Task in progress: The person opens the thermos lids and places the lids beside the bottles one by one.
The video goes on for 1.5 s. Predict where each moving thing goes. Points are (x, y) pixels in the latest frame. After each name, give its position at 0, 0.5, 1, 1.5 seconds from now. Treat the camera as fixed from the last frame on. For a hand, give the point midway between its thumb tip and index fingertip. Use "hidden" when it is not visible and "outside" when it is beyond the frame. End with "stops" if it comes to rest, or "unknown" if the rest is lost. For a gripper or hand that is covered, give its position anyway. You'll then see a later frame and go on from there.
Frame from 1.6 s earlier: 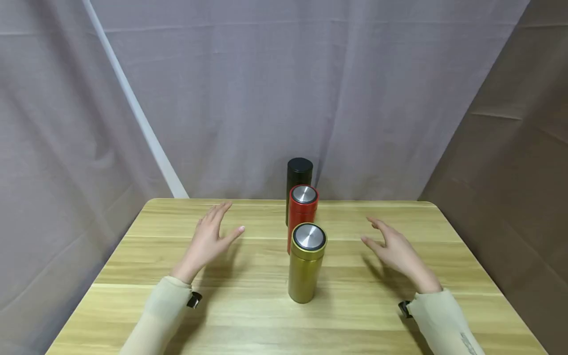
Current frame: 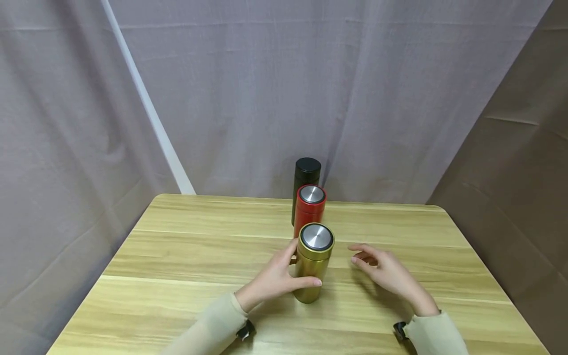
gold thermos lid: (316, 241) (316, 241) (319, 247) (320, 253)
left hand: (325, 257) (326, 259) (328, 263) (329, 269)

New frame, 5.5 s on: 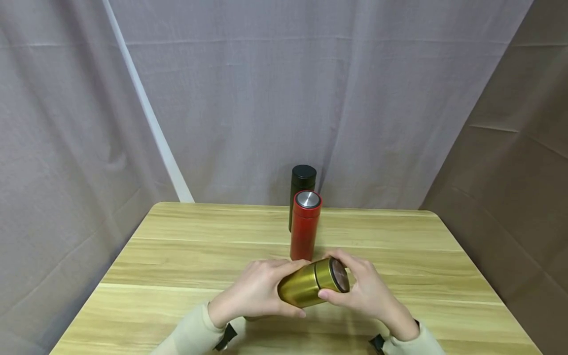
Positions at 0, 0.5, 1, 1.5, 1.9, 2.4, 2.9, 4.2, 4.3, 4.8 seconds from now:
gold thermos bottle: (291, 291) (292, 291) (294, 292) (287, 298) (280, 286) (280, 282) (279, 281) (281, 289) stops
gold thermos lid: (333, 276) (335, 279) (337, 282) (332, 294) (321, 277) (323, 278) (323, 279) (323, 280) (323, 281) (320, 285)
left hand: (317, 289) (317, 290) (318, 291) (315, 299) (304, 283) (305, 280) (304, 278) (304, 286) stops
right hand: (330, 275) (332, 278) (333, 280) (328, 293) (326, 276) (329, 277) (327, 278) (329, 277) (328, 278) (327, 285)

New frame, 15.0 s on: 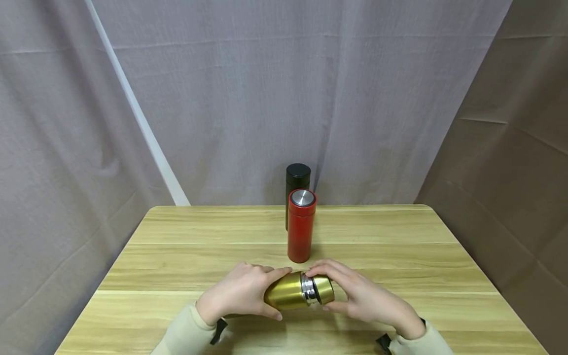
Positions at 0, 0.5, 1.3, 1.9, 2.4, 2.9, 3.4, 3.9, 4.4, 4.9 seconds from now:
gold thermos lid: (324, 290) (324, 288) (323, 286) (323, 285) (331, 272) (340, 263) (353, 248) (367, 237) (384, 242) (398, 245)
right hand: (326, 290) (327, 288) (327, 288) (329, 286) (337, 277) (346, 264) (358, 247) (372, 236) (389, 239) (403, 239)

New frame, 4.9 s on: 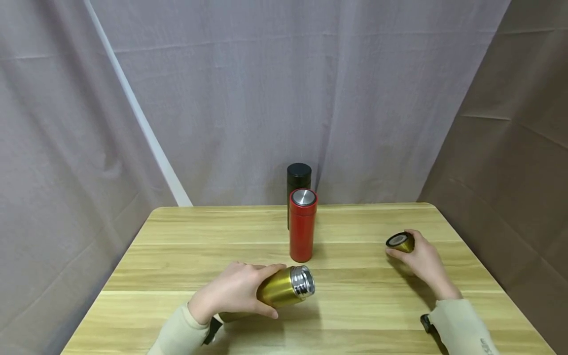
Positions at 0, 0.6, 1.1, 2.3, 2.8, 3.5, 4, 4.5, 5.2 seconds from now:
gold thermos bottle: (269, 292) (270, 292) (270, 293) (266, 281) (253, 262) (235, 242) (201, 230) (175, 231) (176, 233)
gold thermos lid: (400, 244) (401, 256) stops
left hand: (292, 290) (292, 290) (293, 291) (292, 276) (276, 257) (255, 238) (217, 222) (190, 222) (188, 222)
right hand: (406, 237) (407, 252) stops

